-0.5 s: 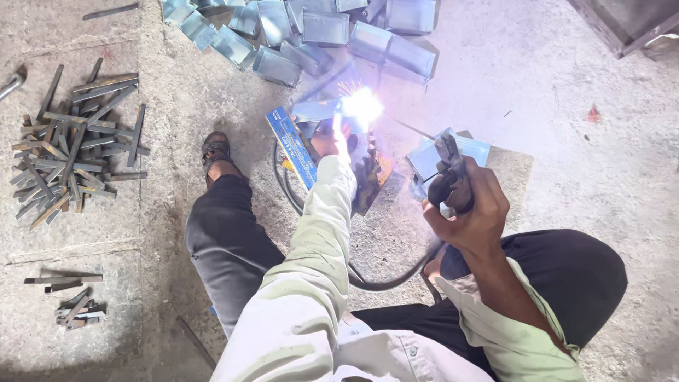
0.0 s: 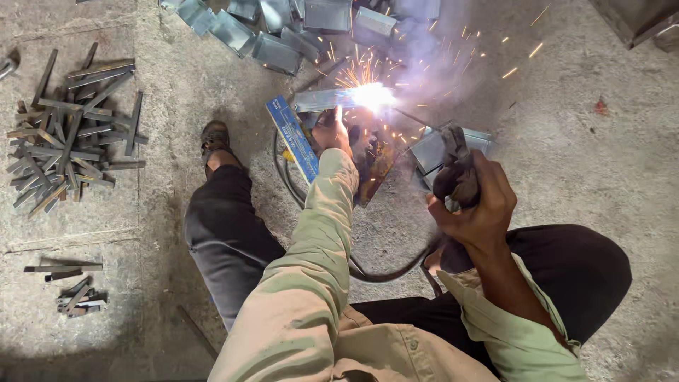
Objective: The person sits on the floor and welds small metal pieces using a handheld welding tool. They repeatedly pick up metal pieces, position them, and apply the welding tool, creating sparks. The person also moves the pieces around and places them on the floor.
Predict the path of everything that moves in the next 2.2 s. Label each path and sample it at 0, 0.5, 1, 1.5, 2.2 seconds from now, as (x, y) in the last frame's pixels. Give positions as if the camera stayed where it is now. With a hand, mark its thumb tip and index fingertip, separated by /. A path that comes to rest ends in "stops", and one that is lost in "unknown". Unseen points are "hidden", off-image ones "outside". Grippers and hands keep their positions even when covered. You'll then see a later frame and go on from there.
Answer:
black welding electrode holder with rod: (457, 171) (468, 171) (471, 170) (463, 170) (461, 166)
folded sheet metal box piece: (333, 102) (338, 114) (345, 123) (355, 121) (350, 118)
left hand: (337, 108)/(333, 109) (339, 109)/(334, 106) (346, 128)/(354, 114) (340, 109)/(347, 89) (318, 100)/(325, 85)
right hand: (436, 194)/(472, 151) (443, 188)/(483, 145) (445, 190)/(486, 147) (436, 192)/(477, 146) (436, 185)/(472, 145)

